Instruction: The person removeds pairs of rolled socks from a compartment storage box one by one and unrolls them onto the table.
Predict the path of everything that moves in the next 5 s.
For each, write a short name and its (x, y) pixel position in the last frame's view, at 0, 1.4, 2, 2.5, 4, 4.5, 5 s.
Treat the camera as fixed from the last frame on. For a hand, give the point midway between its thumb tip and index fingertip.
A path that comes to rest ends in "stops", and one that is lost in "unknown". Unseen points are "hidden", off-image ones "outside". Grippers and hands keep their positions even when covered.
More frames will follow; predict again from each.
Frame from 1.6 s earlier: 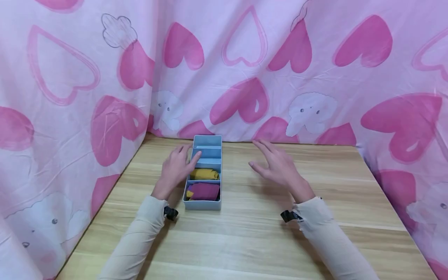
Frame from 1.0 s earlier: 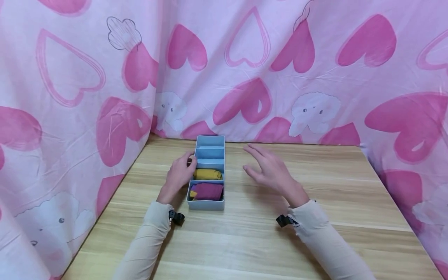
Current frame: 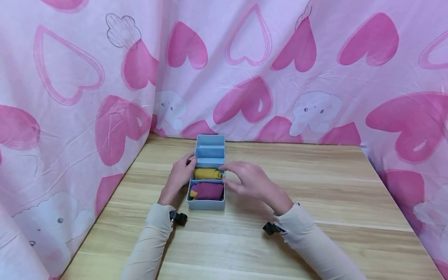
purple sock with yellow toe and heel: (207, 191) (205, 190) (205, 191) (205, 191) (207, 188) (211, 183) (220, 182)
right hand: (222, 176) (209, 193) (210, 195) (211, 195) (213, 189) (216, 185) (227, 183)

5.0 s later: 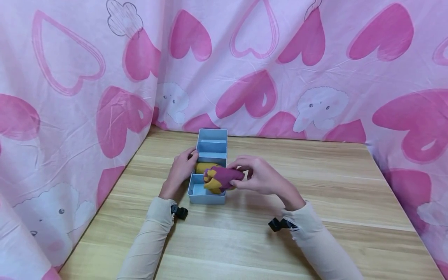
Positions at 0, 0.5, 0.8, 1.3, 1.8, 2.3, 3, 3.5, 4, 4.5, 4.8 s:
purple sock with yellow toe and heel: (223, 178) (239, 184) (243, 191) (247, 192) (248, 193) (249, 189) (244, 186) (244, 182) (244, 181) stops
left hand: (196, 148) (196, 148) (196, 148) (197, 148) (222, 156) (255, 214) stops
right hand: (230, 179) (247, 182) (250, 187) (253, 185) (255, 188) (256, 189) (250, 187) (248, 179) (249, 179) (251, 174) (249, 169)

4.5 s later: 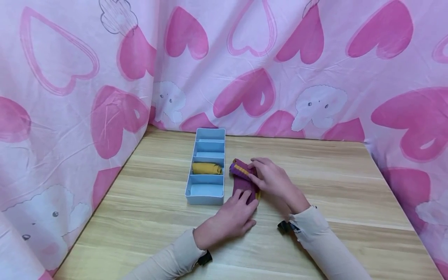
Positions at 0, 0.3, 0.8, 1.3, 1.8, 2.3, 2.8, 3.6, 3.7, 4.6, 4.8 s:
purple sock with yellow toe and heel: (243, 180) (243, 179) (243, 178) (243, 176) (243, 176) (243, 175) (243, 174) (242, 172) stops
right hand: (249, 174) (247, 169) (246, 167) (244, 163) (246, 158) (246, 158) (249, 154) (249, 145) (249, 146) (257, 146) (257, 147)

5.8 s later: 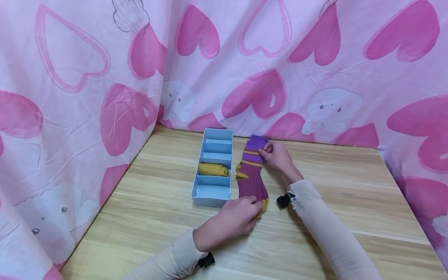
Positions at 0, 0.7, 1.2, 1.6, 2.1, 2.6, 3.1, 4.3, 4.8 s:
purple sock with yellow toe and heel: (252, 171) (253, 174) (257, 175) (259, 173) (264, 172) (267, 172) (275, 173) (277, 176) (274, 177)
purple sock with yellow toe and heel: hidden (245, 167) (245, 167) (245, 167) (249, 171) (250, 173) (253, 173) (248, 176) (248, 176)
left hand: (260, 217) (275, 214) (266, 214) (269, 219) (273, 212) (266, 213) (263, 210) (261, 216) (261, 214)
right hand: (263, 152) (262, 153) (262, 153) (263, 150) (271, 146) (277, 149) (287, 149) (270, 157) (269, 158)

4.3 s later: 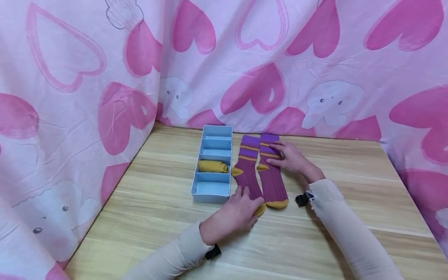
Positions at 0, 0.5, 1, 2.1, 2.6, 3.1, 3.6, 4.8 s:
mustard yellow pair of socks: (213, 166) (213, 166) (213, 166) (213, 166) (212, 166) (212, 166) (213, 165) (244, 150)
left hand: (261, 212) (260, 211) (264, 207) (200, 153) stops
right hand: (270, 153) (268, 154) (255, 151) (215, 168) (215, 168) (216, 169) (218, 166) (251, 149)

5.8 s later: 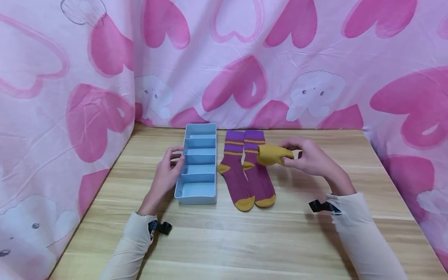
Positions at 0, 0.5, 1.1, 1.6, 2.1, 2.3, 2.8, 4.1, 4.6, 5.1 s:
mustard yellow pair of socks: (274, 155) (287, 165) (287, 167) (286, 166) (285, 164) (285, 165) (285, 167) stops
left hand: (184, 153) (183, 153) (190, 151) (283, 191) (290, 187) (291, 186) (292, 190) (291, 193) (291, 195) (291, 197)
right hand: (281, 156) (294, 163) (293, 161) (294, 164) (290, 164) (290, 164) (291, 155) (289, 154) (287, 156) (288, 151)

